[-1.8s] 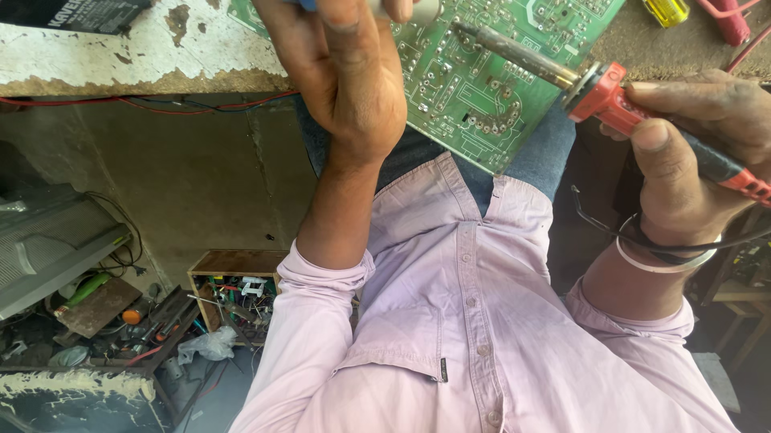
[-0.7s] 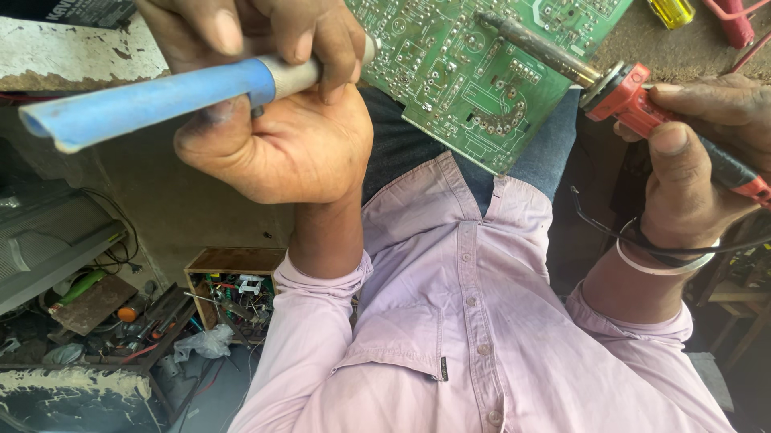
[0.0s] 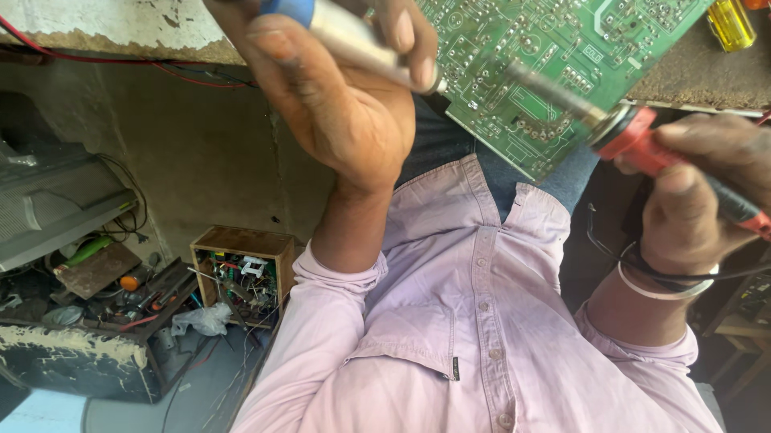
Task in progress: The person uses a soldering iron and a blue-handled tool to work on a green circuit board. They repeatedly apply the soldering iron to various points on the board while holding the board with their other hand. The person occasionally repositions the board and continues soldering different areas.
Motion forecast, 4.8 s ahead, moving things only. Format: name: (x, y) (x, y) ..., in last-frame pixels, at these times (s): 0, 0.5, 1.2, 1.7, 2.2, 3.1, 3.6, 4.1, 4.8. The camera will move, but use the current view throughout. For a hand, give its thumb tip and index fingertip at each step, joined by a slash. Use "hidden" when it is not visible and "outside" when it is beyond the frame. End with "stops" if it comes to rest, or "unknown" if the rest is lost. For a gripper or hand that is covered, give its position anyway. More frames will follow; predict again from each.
red and black soldering iron: (626, 135) (682, 94) hidden hidden (677, 159) (636, 149) (651, 157) (642, 149) (642, 152)
blue and silver desoldering pump: (289, 10) (317, 45) (306, 53) (318, 76) (335, 90) (355, 89) (357, 91) (319, 82) (443, 45)
left hand: (257, 49)/outside (328, 67)/(319, 18) (327, 63)/(304, 18) (314, 93)/(322, 35) (306, 122)/(335, 43) (323, 120)/(371, 53) (328, 123)/(374, 53) (313, 127)/(306, 36) (403, 29)/(428, 30)
right hand: (678, 172)/(672, 139) (739, 158)/(731, 102) outside outside (731, 207)/(713, 169) (694, 201)/(680, 153) (705, 206)/(688, 158) (697, 195)/(679, 154) (693, 192)/(679, 150)

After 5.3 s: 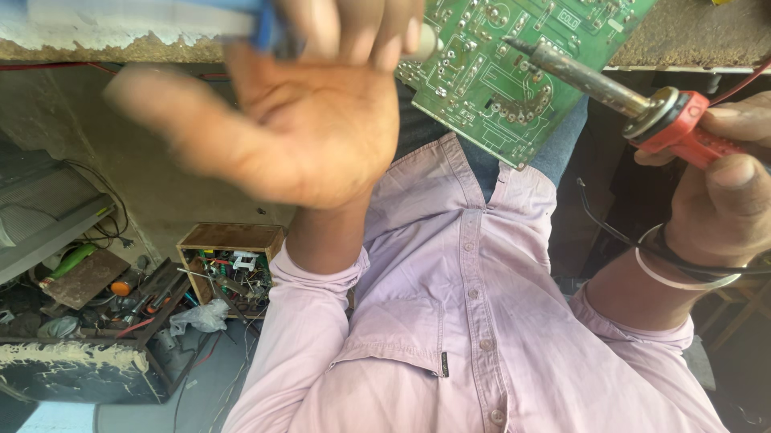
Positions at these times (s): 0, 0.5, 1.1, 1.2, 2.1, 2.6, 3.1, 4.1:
red and black soldering iron: (671, 124) (650, 129) (653, 126) (650, 126) (642, 124) (669, 121) (646, 129) (632, 130)
blue and silver desoldering pump: (259, 22) (253, 83) (238, 45) (237, 40) (397, 15) (383, 10) (259, 97) (228, 116)
left hand: (114, 82)/(317, 55) (70, 187)/(296, 112) (160, 70)/(288, 86) (149, 64)/(287, 78) (344, 15)/outside (323, 4)/outside (75, 204)/(298, 119) (132, 151)/(226, 67)
right hand: (734, 171)/(708, 130) (706, 177)/(687, 125) (706, 174)/(690, 122) (704, 177)/(690, 122) (692, 166)/(683, 118) (724, 170)/(702, 122) (700, 173)/(682, 126) (688, 169)/(668, 124)

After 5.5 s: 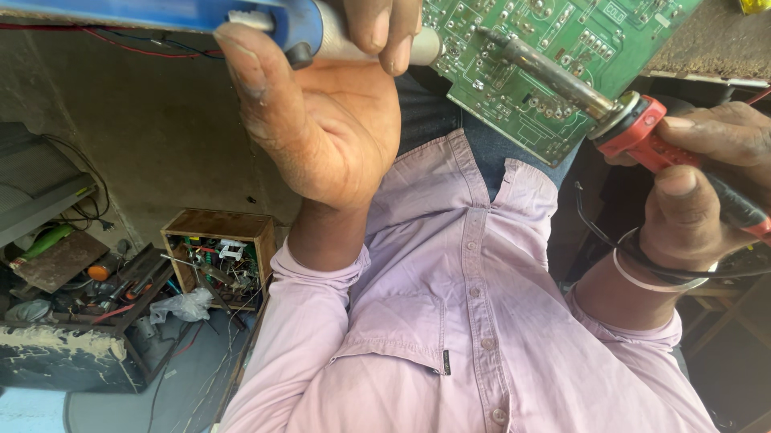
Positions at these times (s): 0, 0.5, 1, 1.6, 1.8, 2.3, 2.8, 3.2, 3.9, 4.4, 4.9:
red and black soldering iron: (631, 129) (609, 139) (609, 139) (605, 139) (602, 143) (740, 122) (752, 125) outside (767, 143) (748, 146) (660, 111)
blue and silver desoldering pump: (298, 24) (305, 18) (305, 17) (292, 18) (295, 19) (254, 42) (238, 61) (247, 65) (233, 90) (260, 63) (276, 68)
left hand: (235, 50)/(315, 49) (258, 48)/(325, 45) (268, 48)/(315, 75) (254, 44)/(307, 64) (252, 45)/(309, 65) (189, 87)/(279, 29) (155, 94)/(257, 37) (164, 98)/(266, 34) (159, 115)/(248, 69) (205, 90)/(281, 36) (232, 93)/(303, 49)
right hand: (666, 175)/(679, 124) (645, 183)/(658, 134) (641, 182)/(651, 138) (634, 184)/(655, 138) (628, 189)/(649, 141) outside/(747, 126) outside outside outside (748, 170)/(736, 131) (711, 170)/(704, 127)

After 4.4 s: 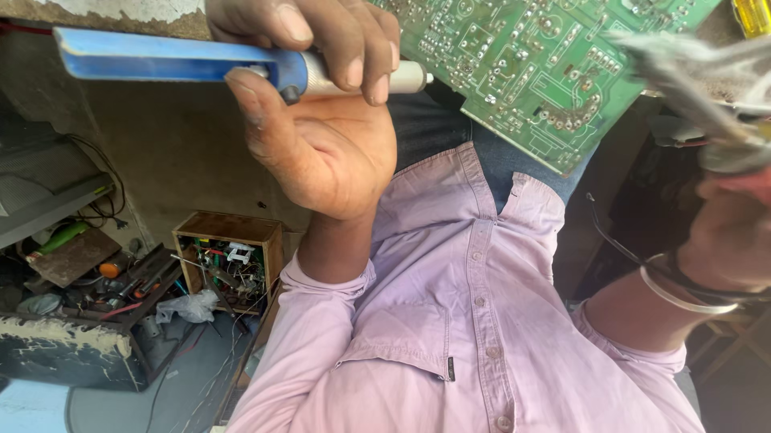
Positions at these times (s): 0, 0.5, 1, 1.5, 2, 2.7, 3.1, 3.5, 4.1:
red and black soldering iron: (741, 168) (658, 131) (654, 142) (641, 146) (633, 148) (633, 146) (674, 149) (648, 157) (620, 153)
blue and silver desoldering pump: (287, 72) (300, 77) (296, 71) (437, 23) (433, 24) (435, 26) (447, 32) (273, 58) (285, 106)
left hand: (237, 94)/(306, 49) (260, 97)/(325, 61) (242, 99)/(296, 50) (371, 30)/(378, 2) (356, 12)/outside (368, 18)/outside (380, 12)/(416, 13) (132, 146)/(299, 67) (148, 184)/(329, 127)
right hand: (740, 191)/(730, 153) (703, 189)/(700, 148) (698, 201)/(710, 141) (673, 207)/(699, 148) (656, 204)/(688, 154) (649, 204)/(683, 157) (701, 210)/(711, 160) (684, 207)/(700, 161) (642, 206)/(672, 160)

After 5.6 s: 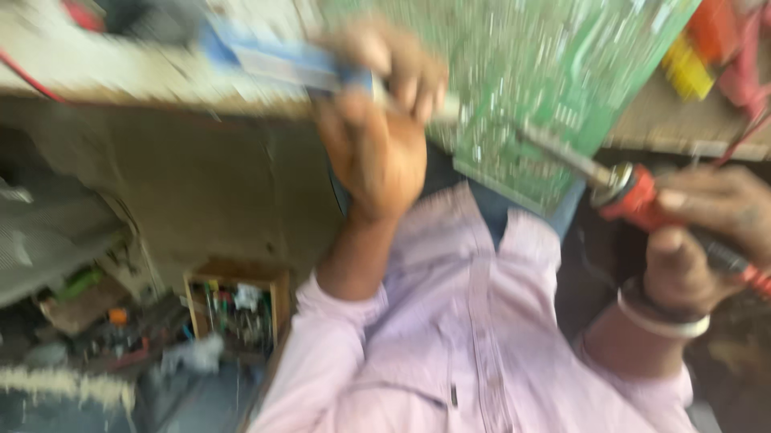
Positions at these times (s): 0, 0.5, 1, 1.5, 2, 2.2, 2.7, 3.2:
red and black soldering iron: (626, 195) (619, 182) (630, 180) (605, 187) (594, 176) (569, 169) (561, 158) (562, 155)
blue and silver desoldering pump: (352, 79) (330, 157) (320, 128) (300, 114) (288, 103) (298, 103) (301, 100) (296, 92)
left hand: (366, 115)/(377, 75) (220, 216)/(354, 175) (261, 134)/(309, 83) (246, 134)/(293, 88) (285, 134)/(293, 80) (302, 111)/(298, 76) (310, 123)/(289, 55) (306, 106)/(294, 52)
right hand: (665, 234)/(664, 198) (648, 213)/(655, 186) (661, 221)/(665, 185) (633, 230)/(644, 193) (616, 221)/(630, 185) (589, 212)/(610, 181) (579, 183)/(602, 157) (580, 179)/(605, 153)

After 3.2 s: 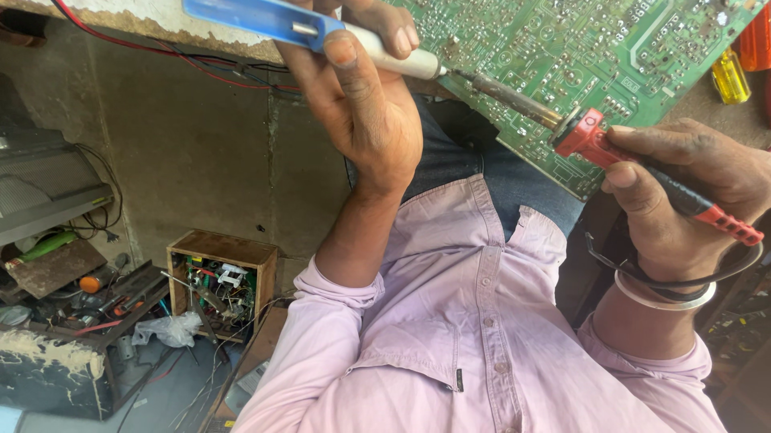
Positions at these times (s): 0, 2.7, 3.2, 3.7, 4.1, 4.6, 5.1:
red and black soldering iron: (582, 135) (626, 106) (628, 108) (577, 121) (568, 122) (564, 128) (562, 129)
blue and silver desoldering pump: (328, 36) hidden hidden (406, 44) outside outside (271, 32)
right hand: (600, 158)/(623, 135) (682, 150)/(667, 126) (688, 156)/(675, 131) (623, 145)/(620, 119) (608, 149)/(599, 123) (600, 156)/(590, 129) (596, 156)/(588, 130)

